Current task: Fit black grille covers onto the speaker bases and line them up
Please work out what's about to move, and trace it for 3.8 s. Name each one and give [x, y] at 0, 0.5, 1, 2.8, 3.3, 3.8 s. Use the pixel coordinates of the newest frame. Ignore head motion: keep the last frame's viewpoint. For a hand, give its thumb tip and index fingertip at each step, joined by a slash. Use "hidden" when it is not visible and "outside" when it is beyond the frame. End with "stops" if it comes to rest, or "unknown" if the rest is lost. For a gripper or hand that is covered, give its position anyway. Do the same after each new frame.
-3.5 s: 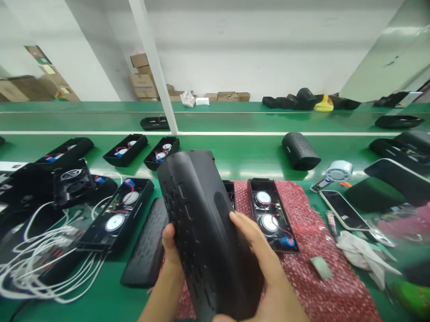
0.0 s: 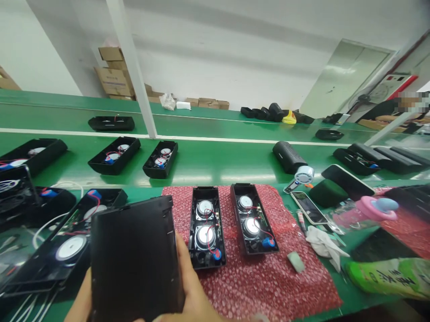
stack of black grille covers: [136, 264] [155, 258] [177, 252] hidden hidden [126, 228]
small pale green pad: [296, 262] [296, 262] [296, 262] [301, 254] [333, 258] [332, 265]

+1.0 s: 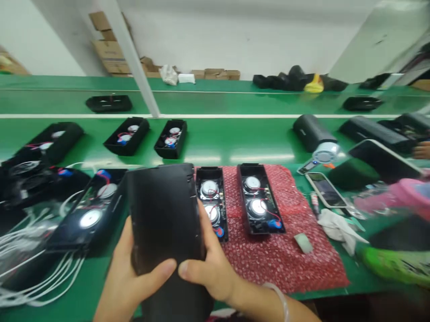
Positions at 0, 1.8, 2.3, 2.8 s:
stack of black grille covers: [168, 237] hidden hidden [121, 210]
small pale green pad: [303, 243] [308, 237] [344, 242] [345, 253]
right hand: [175, 282]/[192, 202] [318, 237]/[323, 232] [347, 242]/[360, 239] [187, 222]/[211, 178]

